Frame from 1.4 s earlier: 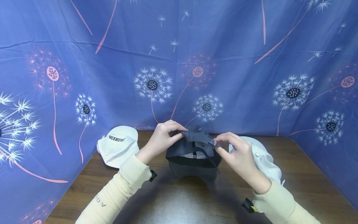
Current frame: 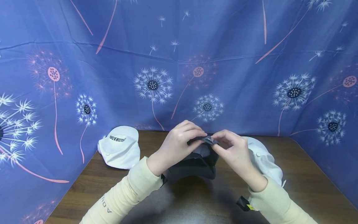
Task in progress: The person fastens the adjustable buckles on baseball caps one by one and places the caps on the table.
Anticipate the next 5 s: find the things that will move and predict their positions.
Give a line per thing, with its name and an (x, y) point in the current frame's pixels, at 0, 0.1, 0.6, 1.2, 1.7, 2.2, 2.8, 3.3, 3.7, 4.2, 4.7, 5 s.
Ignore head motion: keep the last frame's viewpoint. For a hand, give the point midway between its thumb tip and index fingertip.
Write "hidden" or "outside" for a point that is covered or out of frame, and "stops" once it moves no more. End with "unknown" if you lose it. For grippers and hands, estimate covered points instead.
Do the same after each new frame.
left hand: (210, 138) (209, 137) (207, 136) (206, 136) (207, 137) (208, 138) (208, 142) (208, 143) (209, 142) (206, 142) (201, 160) (200, 170)

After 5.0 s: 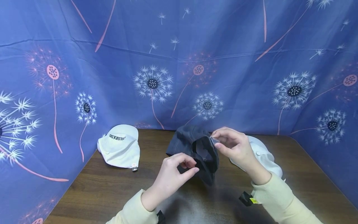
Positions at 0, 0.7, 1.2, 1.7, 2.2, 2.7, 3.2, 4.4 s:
left hand: (201, 169) (211, 177) (212, 176) (210, 179) (206, 183) (201, 175) (198, 155) (198, 135)

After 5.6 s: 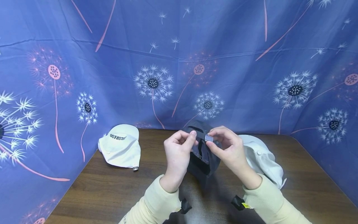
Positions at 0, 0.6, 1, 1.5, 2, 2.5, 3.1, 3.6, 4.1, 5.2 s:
black baseball cap: (200, 154) (201, 155) (201, 156) (202, 155) (201, 154) (199, 154) (197, 158) stops
left hand: (199, 136) (202, 138) (205, 139) (202, 136) (204, 132) (206, 134) (207, 136) (211, 138) stops
right hand: (212, 139) (211, 139) (210, 139) (216, 136) (217, 136) (217, 135) (216, 134) (215, 135) (214, 137) (220, 134)

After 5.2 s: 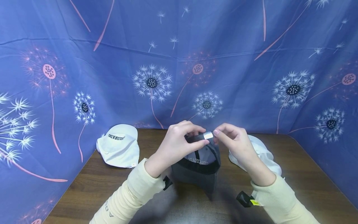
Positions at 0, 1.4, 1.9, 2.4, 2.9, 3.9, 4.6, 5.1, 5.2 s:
left hand: (210, 138) (205, 138) (204, 138) (203, 137) (204, 138) (207, 142) (198, 138) (180, 133) (178, 133)
right hand: (218, 134) (225, 134) (224, 134) (215, 138) (206, 138) (208, 142) (209, 144) (211, 148) (211, 149)

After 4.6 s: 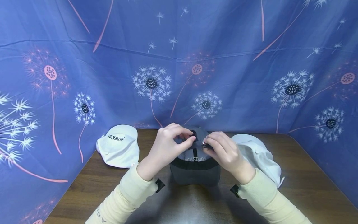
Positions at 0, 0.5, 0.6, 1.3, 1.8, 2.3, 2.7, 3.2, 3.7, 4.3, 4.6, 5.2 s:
black baseball cap: (195, 157) (194, 156) (193, 156) (194, 157) (195, 158) (190, 154) (189, 143) (191, 136) (195, 143) (200, 147) (205, 149) (208, 151)
left hand: (197, 138) (179, 133) (177, 133) (178, 141) (178, 146) (177, 137) (179, 127) (179, 121) (183, 122) (188, 128) (191, 133) (195, 137)
right hand: (207, 144) (209, 148) (209, 148) (214, 153) (216, 152) (216, 155) (213, 159) (222, 142) (218, 134) (221, 137) (224, 138) (227, 139)

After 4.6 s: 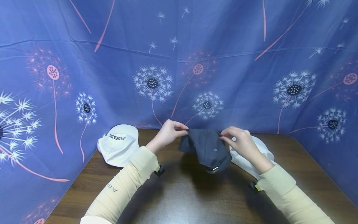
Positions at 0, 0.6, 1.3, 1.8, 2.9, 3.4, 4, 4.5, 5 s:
black baseball cap: (206, 149) (209, 151) (209, 155) stops
left hand: (192, 133) (195, 137) (197, 145) (200, 149) (197, 148) (183, 145) (159, 144) (133, 146) (111, 148)
right hand: (225, 138) (228, 140) (228, 147) (230, 149) (227, 148) (217, 148) (198, 151) (184, 157) (174, 170)

